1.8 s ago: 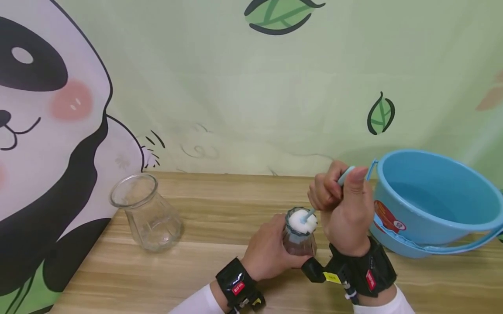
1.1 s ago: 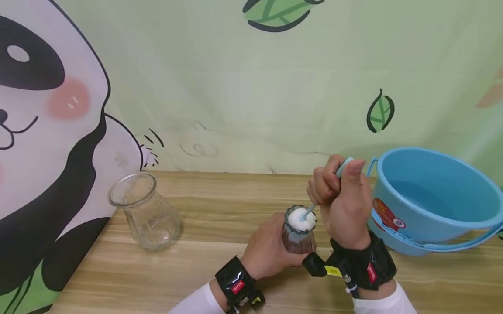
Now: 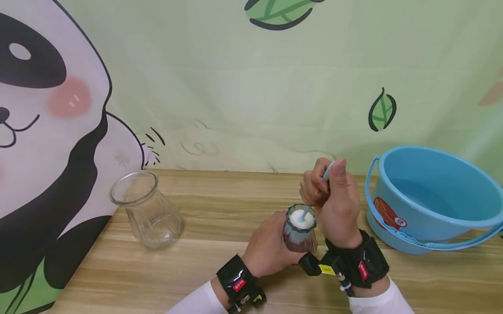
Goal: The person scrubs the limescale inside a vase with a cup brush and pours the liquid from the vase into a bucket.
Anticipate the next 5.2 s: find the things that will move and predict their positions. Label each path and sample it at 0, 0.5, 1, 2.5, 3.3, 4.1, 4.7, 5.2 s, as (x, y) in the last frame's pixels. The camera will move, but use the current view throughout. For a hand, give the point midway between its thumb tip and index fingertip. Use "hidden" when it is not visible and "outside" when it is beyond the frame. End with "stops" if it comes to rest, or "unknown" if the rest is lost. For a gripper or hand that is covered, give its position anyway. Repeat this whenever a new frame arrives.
cup brush with light blue handle and white sponge head: (311, 201) (312, 202) (312, 202) (310, 202) (310, 200) (295, 208) stops
right hand: (320, 176) (321, 175) (321, 173) (317, 173) (315, 170) (294, 176) stops

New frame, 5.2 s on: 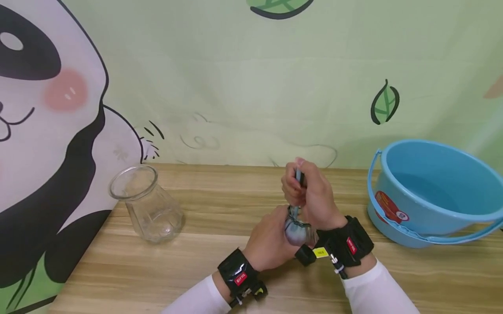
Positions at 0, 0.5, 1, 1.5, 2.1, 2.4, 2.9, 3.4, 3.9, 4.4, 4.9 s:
cup brush with light blue handle and white sponge head: (297, 206) (301, 206) (303, 207) (311, 204) (312, 204) (310, 206) (306, 209) (303, 209) (308, 204) (314, 201) (305, 206)
right hand: (292, 173) (298, 177) (301, 176) (314, 178) (319, 179) (312, 180) (303, 181) (299, 179) (316, 171) (327, 168) (310, 174)

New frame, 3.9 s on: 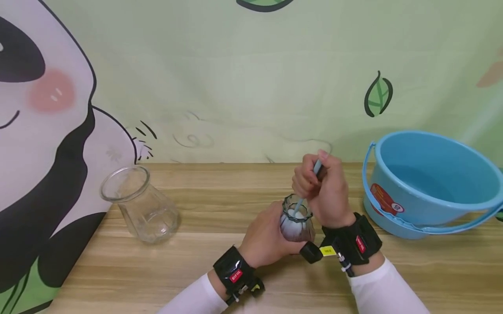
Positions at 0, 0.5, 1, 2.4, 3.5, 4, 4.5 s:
right hand: (309, 167) (319, 163) (302, 169) (315, 162) (287, 173) (298, 168) (299, 168)

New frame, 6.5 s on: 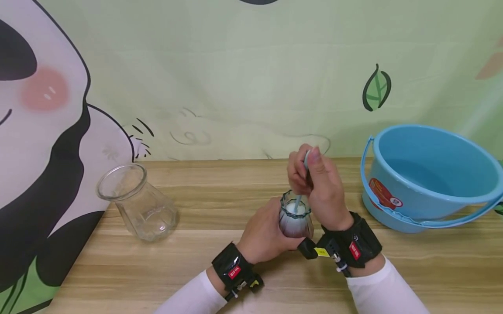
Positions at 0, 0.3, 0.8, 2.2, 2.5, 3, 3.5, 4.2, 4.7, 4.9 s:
right hand: (300, 163) (294, 166) (286, 168) (296, 169) (289, 174) (286, 175) (287, 171) (306, 163) (299, 167) (296, 169)

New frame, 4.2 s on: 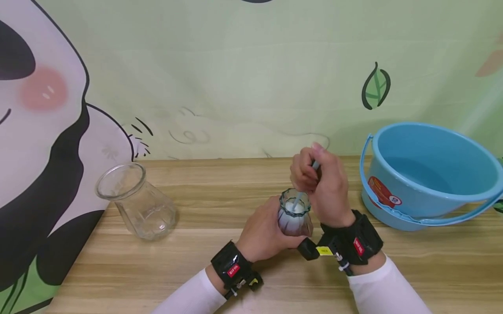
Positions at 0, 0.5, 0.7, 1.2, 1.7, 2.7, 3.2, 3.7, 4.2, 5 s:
cup brush with light blue handle and white sponge head: (301, 194) (296, 198) (294, 200) (291, 201) (297, 197) (296, 197) (292, 200) (293, 199) stops
right hand: (305, 161) (298, 166) (294, 167) (288, 169) (300, 159) (295, 161) (288, 165) (290, 163) (303, 158) (295, 160)

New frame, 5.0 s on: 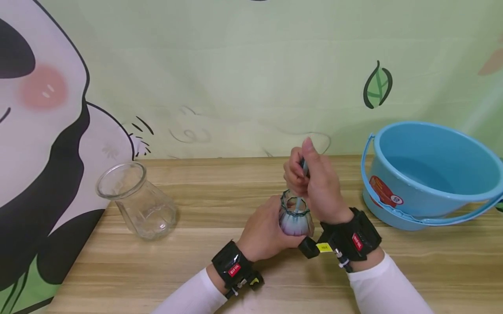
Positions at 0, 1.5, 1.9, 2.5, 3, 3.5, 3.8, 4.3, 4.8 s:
right hand: (296, 159) (293, 157) (280, 165) (282, 169) (285, 168) (297, 168) (294, 174) (288, 172) (284, 172)

